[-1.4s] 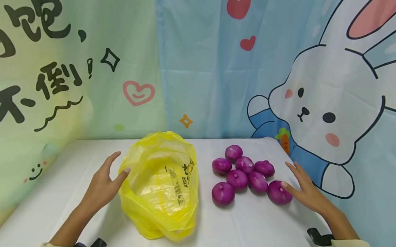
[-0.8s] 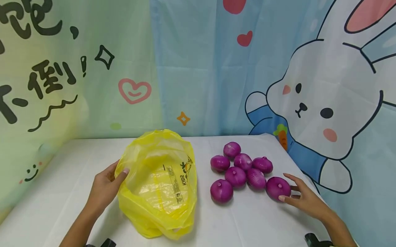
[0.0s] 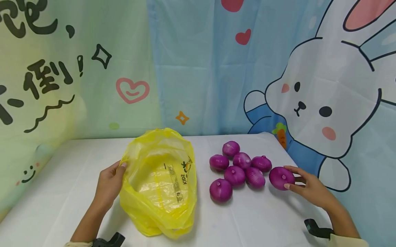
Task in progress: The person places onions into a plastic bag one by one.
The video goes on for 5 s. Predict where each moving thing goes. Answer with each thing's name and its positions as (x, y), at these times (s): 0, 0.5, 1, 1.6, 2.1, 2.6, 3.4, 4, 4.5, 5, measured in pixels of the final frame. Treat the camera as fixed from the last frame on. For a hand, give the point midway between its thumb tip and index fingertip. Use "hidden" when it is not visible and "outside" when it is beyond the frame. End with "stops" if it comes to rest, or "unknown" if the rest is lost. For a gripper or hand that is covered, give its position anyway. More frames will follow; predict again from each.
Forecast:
yellow plastic bag: (159, 183) (160, 183) (160, 183) (161, 183) (162, 183) (162, 184) (165, 185) stops
purple onion: (281, 178) (268, 166) (239, 149) (210, 140) (188, 139) (169, 138) (156, 169) (158, 176) stops
right hand: (284, 174) (272, 162) (246, 146) (218, 137) (197, 136) (180, 134) (163, 163) (165, 170) (165, 173) (167, 173)

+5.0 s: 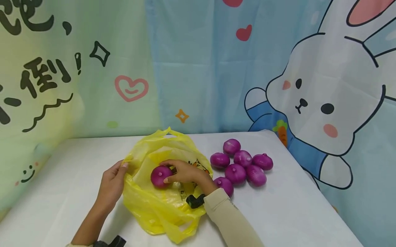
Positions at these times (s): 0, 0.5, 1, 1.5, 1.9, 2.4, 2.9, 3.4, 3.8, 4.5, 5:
purple onion: (161, 177) (160, 177) (158, 186) stops
purple onion: (223, 187) (223, 187) (223, 187) (223, 187) (223, 187) (223, 187) (223, 187) (218, 201) (219, 202) (221, 192) (211, 183)
right hand: (167, 172) (168, 165) (173, 166) (192, 166) (209, 166) (224, 170) (221, 178) (218, 190) (218, 190) (224, 178) (213, 167)

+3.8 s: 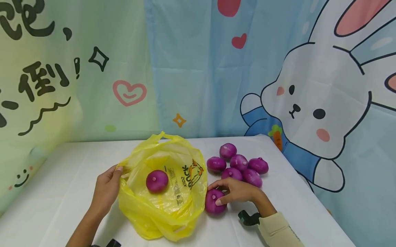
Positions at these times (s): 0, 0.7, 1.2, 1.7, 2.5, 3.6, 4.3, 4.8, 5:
purple onion: (216, 202) (217, 190) (206, 178) (190, 171) (156, 173) (165, 166) (167, 171) (167, 175) (167, 175)
right hand: (215, 193) (221, 181) (209, 170) (193, 162) (163, 164) (173, 158) (173, 162) (171, 166) (173, 166)

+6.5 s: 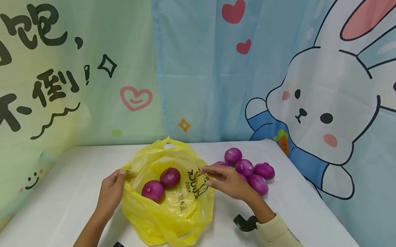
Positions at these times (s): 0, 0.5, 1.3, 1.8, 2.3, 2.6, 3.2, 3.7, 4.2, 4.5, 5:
purple onion: (258, 184) (258, 184) (258, 184) (258, 184) (258, 183) (258, 184) (260, 176) (252, 168) (238, 153) (223, 149) (199, 150)
right hand: (209, 174) (229, 176) (264, 177) (264, 180) (260, 181) (260, 181) (261, 175) (256, 168) (243, 152) (227, 149) (206, 149)

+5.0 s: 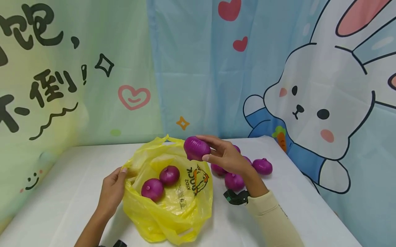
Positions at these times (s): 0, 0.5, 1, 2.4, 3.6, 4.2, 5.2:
purple onion: (197, 148) (182, 155) (177, 163) (172, 188) (174, 195) stops
right hand: (204, 146) (190, 152) (184, 159) (177, 182) (179, 184) (192, 180) (224, 173)

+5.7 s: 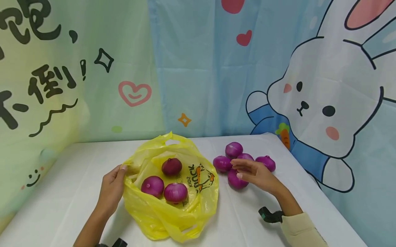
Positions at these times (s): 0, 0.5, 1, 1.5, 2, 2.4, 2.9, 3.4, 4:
purple onion: (238, 179) (238, 179) (238, 179) (236, 179) (238, 178) (238, 170) (228, 161) (215, 154) (191, 154)
right hand: (238, 167) (248, 169) (244, 172) (238, 174) (241, 172) (243, 166) (234, 156) (221, 151) (199, 150)

